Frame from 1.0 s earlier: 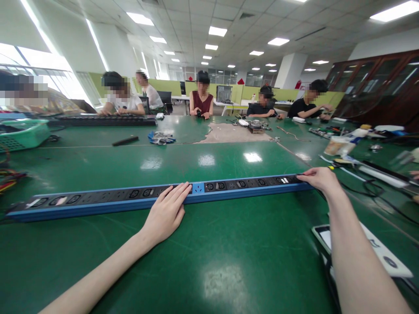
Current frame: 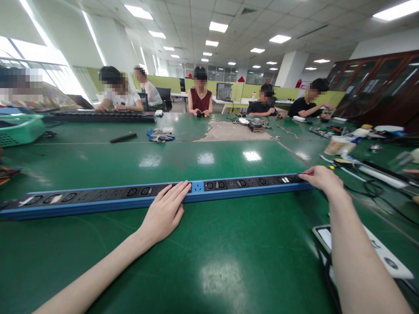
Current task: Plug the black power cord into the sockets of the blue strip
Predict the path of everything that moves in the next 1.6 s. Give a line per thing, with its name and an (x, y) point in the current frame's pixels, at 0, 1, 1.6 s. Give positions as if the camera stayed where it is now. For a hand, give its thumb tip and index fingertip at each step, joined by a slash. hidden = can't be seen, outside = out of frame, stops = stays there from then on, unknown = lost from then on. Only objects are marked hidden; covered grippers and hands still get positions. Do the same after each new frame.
black power cord with plug: (302, 177) (311, 170) (311, 175)
right hand: (298, 175)/(304, 176) (308, 166)/(313, 170) (309, 173)/(315, 173)

